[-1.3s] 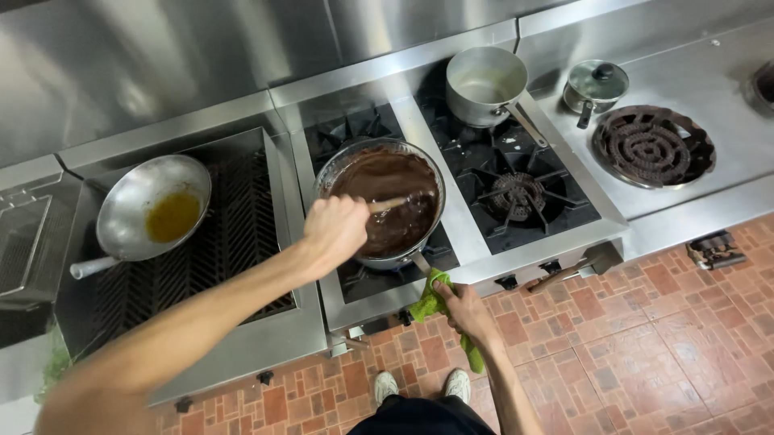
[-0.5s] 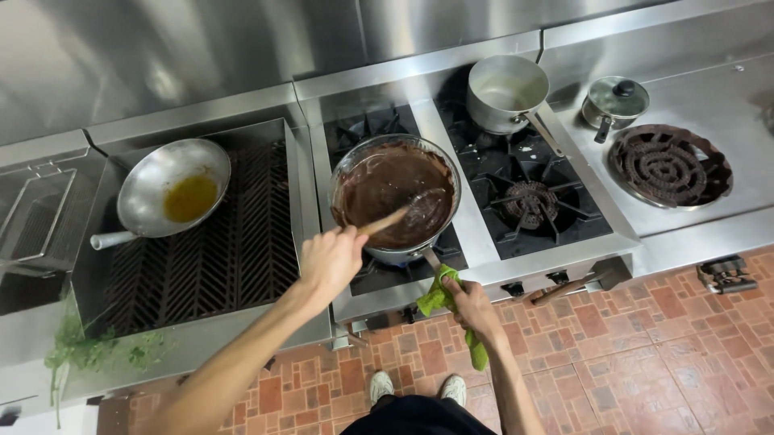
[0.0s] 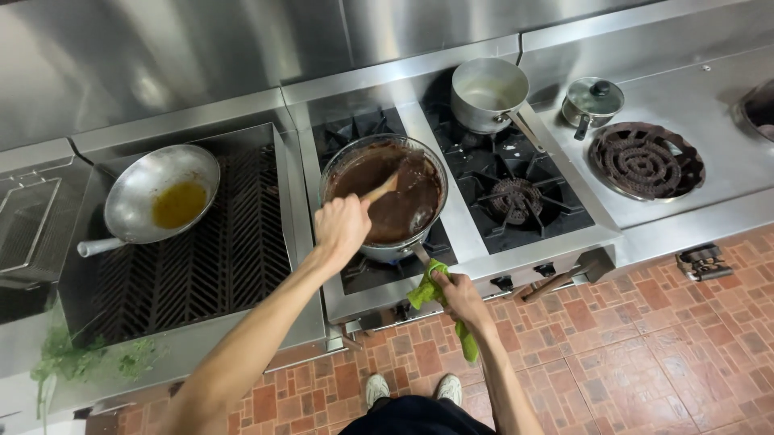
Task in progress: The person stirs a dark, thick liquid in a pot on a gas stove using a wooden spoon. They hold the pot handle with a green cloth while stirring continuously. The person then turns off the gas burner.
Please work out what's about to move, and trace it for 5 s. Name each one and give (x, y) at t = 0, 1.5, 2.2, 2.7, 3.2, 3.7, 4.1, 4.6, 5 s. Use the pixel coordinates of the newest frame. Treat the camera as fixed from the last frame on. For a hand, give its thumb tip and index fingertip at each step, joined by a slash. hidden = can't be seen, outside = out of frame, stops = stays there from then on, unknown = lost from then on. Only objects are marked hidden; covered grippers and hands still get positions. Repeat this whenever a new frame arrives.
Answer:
wooden spoon: (380, 192) (318, 162) (372, 231) (348, 170) (326, 228) (375, 228) (387, 199) (339, 204) (324, 188)
left hand: (369, 205)/(358, 218) (286, 147)/(282, 148) (356, 235)/(346, 255) (322, 181)/(319, 185) (291, 243)/(292, 240) (364, 259)/(364, 244) (376, 228)/(373, 216) (316, 210)/(316, 220) (302, 197)/(295, 214)

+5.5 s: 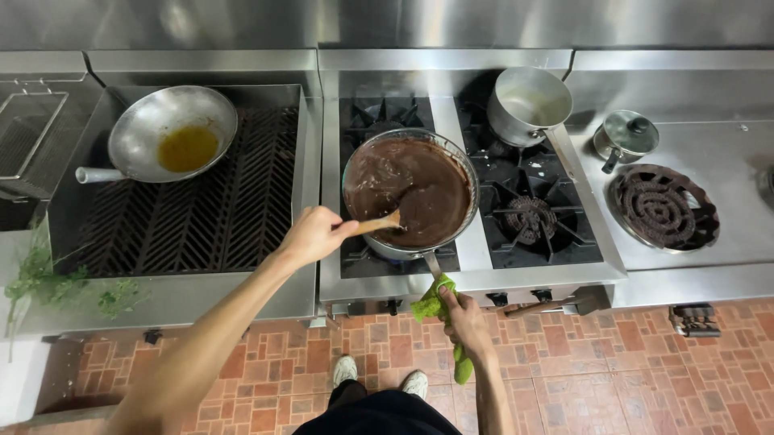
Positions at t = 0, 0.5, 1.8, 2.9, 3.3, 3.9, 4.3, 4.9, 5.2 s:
wooden spoon: (375, 225) (368, 227) (427, 195) (372, 217) (394, 187) (354, 187) (386, 230) (425, 178) (388, 141)
left hand: (355, 225)/(336, 247) (335, 234)/(328, 253) (418, 210)/(412, 209) (358, 217)/(338, 233) (380, 200)/(366, 201) (315, 171)/(318, 175) (361, 233)/(363, 233) (399, 186)/(394, 190) (362, 141)/(359, 136)

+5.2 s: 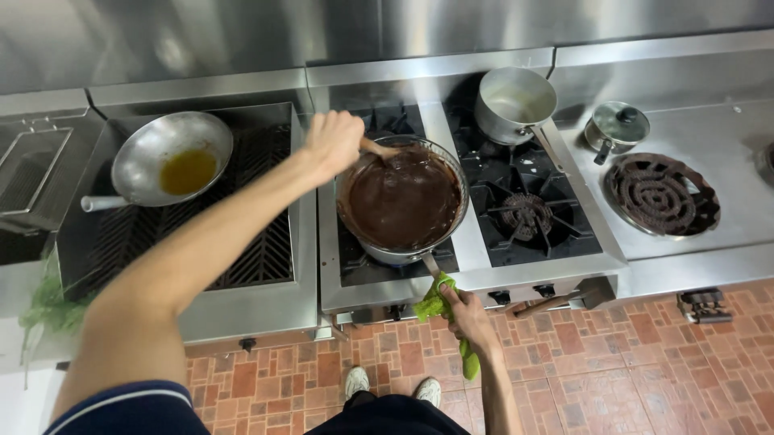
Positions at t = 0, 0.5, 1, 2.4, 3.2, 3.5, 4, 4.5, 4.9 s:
wooden spoon: (375, 149) (349, 181) (372, 211) (407, 192) (351, 167) (379, 192) (375, 173) (374, 232) (417, 227)
left hand: (349, 150)/(347, 146) (329, 183)/(320, 190) (351, 215)/(349, 211) (396, 207)/(393, 209) (333, 155)/(323, 153) (361, 181)/(356, 188) (355, 169)/(343, 166) (338, 224)/(335, 230) (390, 246)/(386, 252)

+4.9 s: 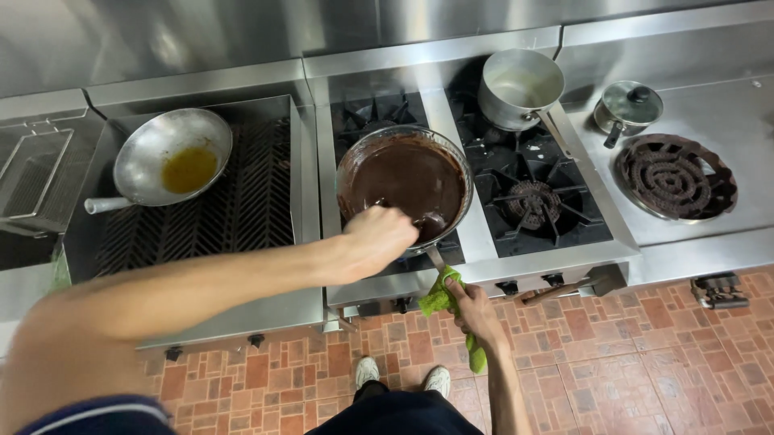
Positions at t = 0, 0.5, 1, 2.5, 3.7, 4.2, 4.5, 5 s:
wooden spoon: (420, 221) (408, 154) (338, 203) (395, 221) (361, 170) (357, 133) (325, 192) (379, 199)
left hand: (392, 241)/(388, 248) (403, 152)/(392, 145) (313, 200)/(301, 201) (364, 225)/(358, 233) (320, 167)/(332, 172) (329, 120)/(328, 124) (305, 187)/(293, 191) (362, 199)/(347, 212)

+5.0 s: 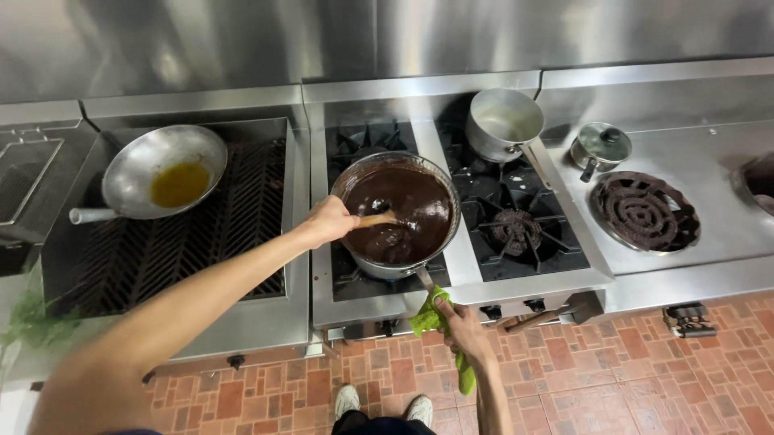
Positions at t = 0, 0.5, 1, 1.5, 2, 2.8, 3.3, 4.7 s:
wooden spoon: (375, 220) (370, 198) (392, 215) (370, 245) (347, 201) (389, 241) (346, 217) (372, 192)
left hand: (359, 220)/(344, 232) (345, 207)/(348, 217) (377, 236)/(370, 242) (335, 268)/(344, 250) (322, 220)/(323, 210) (360, 260)/(368, 249) (324, 225)/(322, 231) (341, 143)/(355, 153)

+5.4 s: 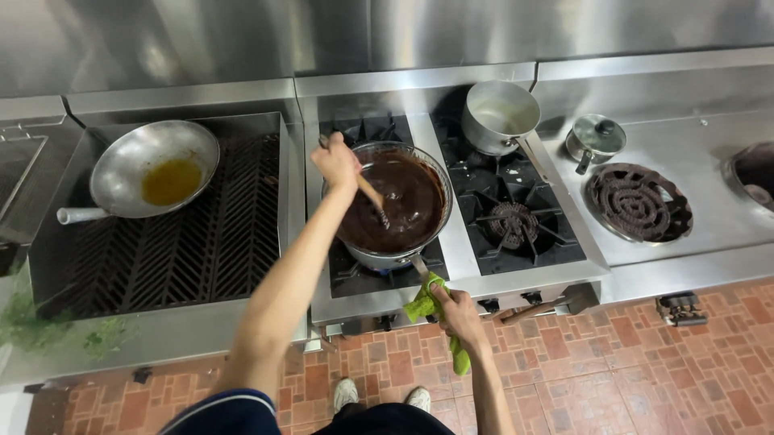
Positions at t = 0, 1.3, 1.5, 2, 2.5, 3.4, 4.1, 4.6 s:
wooden spoon: (369, 190) (334, 166) (351, 181) (365, 167) (361, 129) (397, 202) (424, 206) (332, 184)
left hand: (339, 137)/(355, 152) (315, 105)/(306, 116) (318, 129)/(317, 139) (309, 115)/(313, 135) (311, 48)/(308, 95) (432, 191)/(413, 228) (442, 203)/(433, 217) (312, 124)/(312, 134)

